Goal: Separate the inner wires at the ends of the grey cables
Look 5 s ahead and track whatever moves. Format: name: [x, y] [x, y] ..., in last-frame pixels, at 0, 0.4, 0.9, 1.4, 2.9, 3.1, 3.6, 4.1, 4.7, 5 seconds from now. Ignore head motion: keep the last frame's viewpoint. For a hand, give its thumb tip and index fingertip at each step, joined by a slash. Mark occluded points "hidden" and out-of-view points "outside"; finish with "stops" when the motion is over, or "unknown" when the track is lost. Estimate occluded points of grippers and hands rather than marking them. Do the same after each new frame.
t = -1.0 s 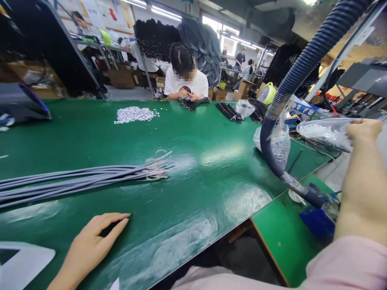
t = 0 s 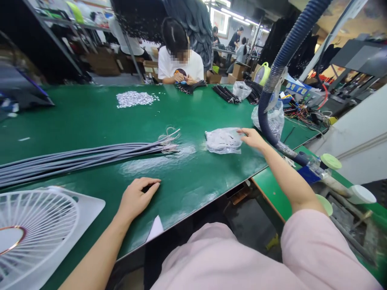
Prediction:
clear plastic bag of small white pieces: [224, 141] [222, 140] [223, 140] [223, 140] [220, 139] [217, 136] [228, 95] [246, 107] [213, 140] [227, 103]
left hand: [159, 184]/[160, 182] [170, 176]/[172, 175] [209, 162]/[213, 158] [183, 179]/[187, 177] [214, 141]/[210, 137] [213, 137]/[213, 138] [176, 175]/[177, 175] [180, 172]/[180, 172] [182, 177]/[183, 179] [182, 176]/[183, 177]
right hand: [241, 138]/[236, 132] [235, 149]/[232, 144] [252, 136]/[249, 132] [244, 126]/[248, 124] [227, 143]/[233, 120] [223, 150]/[223, 129] [234, 99]/[233, 99] [248, 110]/[250, 109] [228, 141]/[222, 140] [237, 111]/[235, 110]

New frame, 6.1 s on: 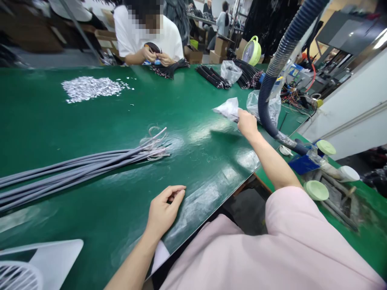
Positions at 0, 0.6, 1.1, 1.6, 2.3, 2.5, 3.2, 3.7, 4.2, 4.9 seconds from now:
clear plastic bag of small white pieces: [229, 110] [255, 133] [212, 149] [228, 94] [159, 108] [181, 122] [192, 145] [201, 163] [212, 139] [225, 136]
left hand: [184, 191]/[185, 190] [186, 194]/[186, 192] [186, 196]/[188, 194] [180, 186]/[186, 188] [179, 185]/[185, 186] [181, 188]/[186, 186] [180, 227]/[185, 222] [159, 267]/[164, 258] [147, 269]/[153, 261] [226, 148]/[226, 151]
right hand: [242, 119]/[238, 116] [260, 142]/[259, 139] [233, 150]/[220, 147] [226, 99]/[230, 97] [176, 106]/[171, 109] [198, 119]/[196, 122] unknown

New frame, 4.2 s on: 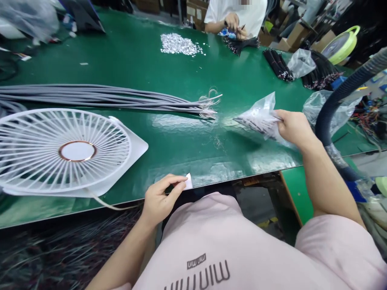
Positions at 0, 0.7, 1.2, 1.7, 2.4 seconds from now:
clear plastic bag of small white pieces: [260, 120] [272, 124] [272, 120] stops
left hand: [183, 184]/[187, 182] [269, 134]/[265, 138] [259, 206]/[264, 206] [232, 179]/[241, 182] [236, 181]/[245, 181]
right hand: [276, 122]/[270, 121] [291, 112]/[289, 116] [262, 139]/[249, 132] [218, 143]/[204, 138] [254, 190]/[239, 181]

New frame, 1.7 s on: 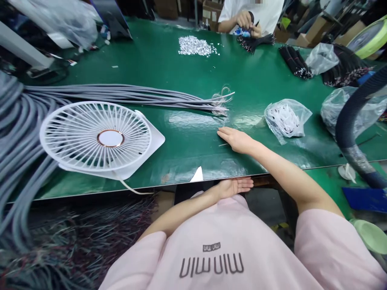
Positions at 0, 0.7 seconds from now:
right hand: [230, 139]/[216, 134] [265, 187]/[250, 177]

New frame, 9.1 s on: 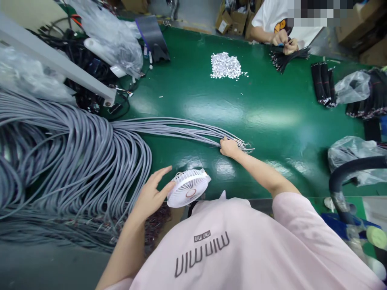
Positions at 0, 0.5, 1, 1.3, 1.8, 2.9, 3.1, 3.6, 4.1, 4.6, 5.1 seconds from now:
bunch of grey cables with stripped ends: [175, 127] [181, 124] [180, 123] [178, 123] [174, 121] [171, 121] [170, 121] [173, 120] [156, 136] [148, 149] [178, 132]
left hand: [174, 182]/[172, 168] [161, 182]/[158, 171] [173, 160]/[172, 153] [190, 140]/[190, 133] [194, 135]/[194, 125] [195, 134]/[193, 127] [194, 131]/[193, 126] [194, 132]/[190, 120] [141, 174]/[141, 161] [129, 200]/[139, 192] [199, 134]/[202, 128]
right hand: [223, 148]/[223, 144] [226, 123]/[226, 120] [231, 136]/[227, 135] [216, 127]/[212, 129] [212, 125]/[209, 126] [201, 125]/[201, 125] [201, 122]/[200, 119] [203, 127]/[201, 125] [206, 136]/[204, 128] [229, 202]/[230, 193] [229, 188]/[231, 180]

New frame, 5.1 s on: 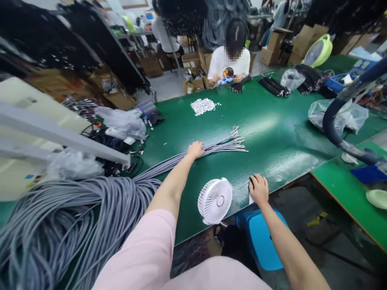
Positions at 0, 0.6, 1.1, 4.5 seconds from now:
bunch of grey cables with stripped ends: [189, 155] [198, 152] [195, 152] hidden
left hand: [205, 151]/[205, 146] [211, 155]/[210, 145] [209, 150]/[207, 147] unknown

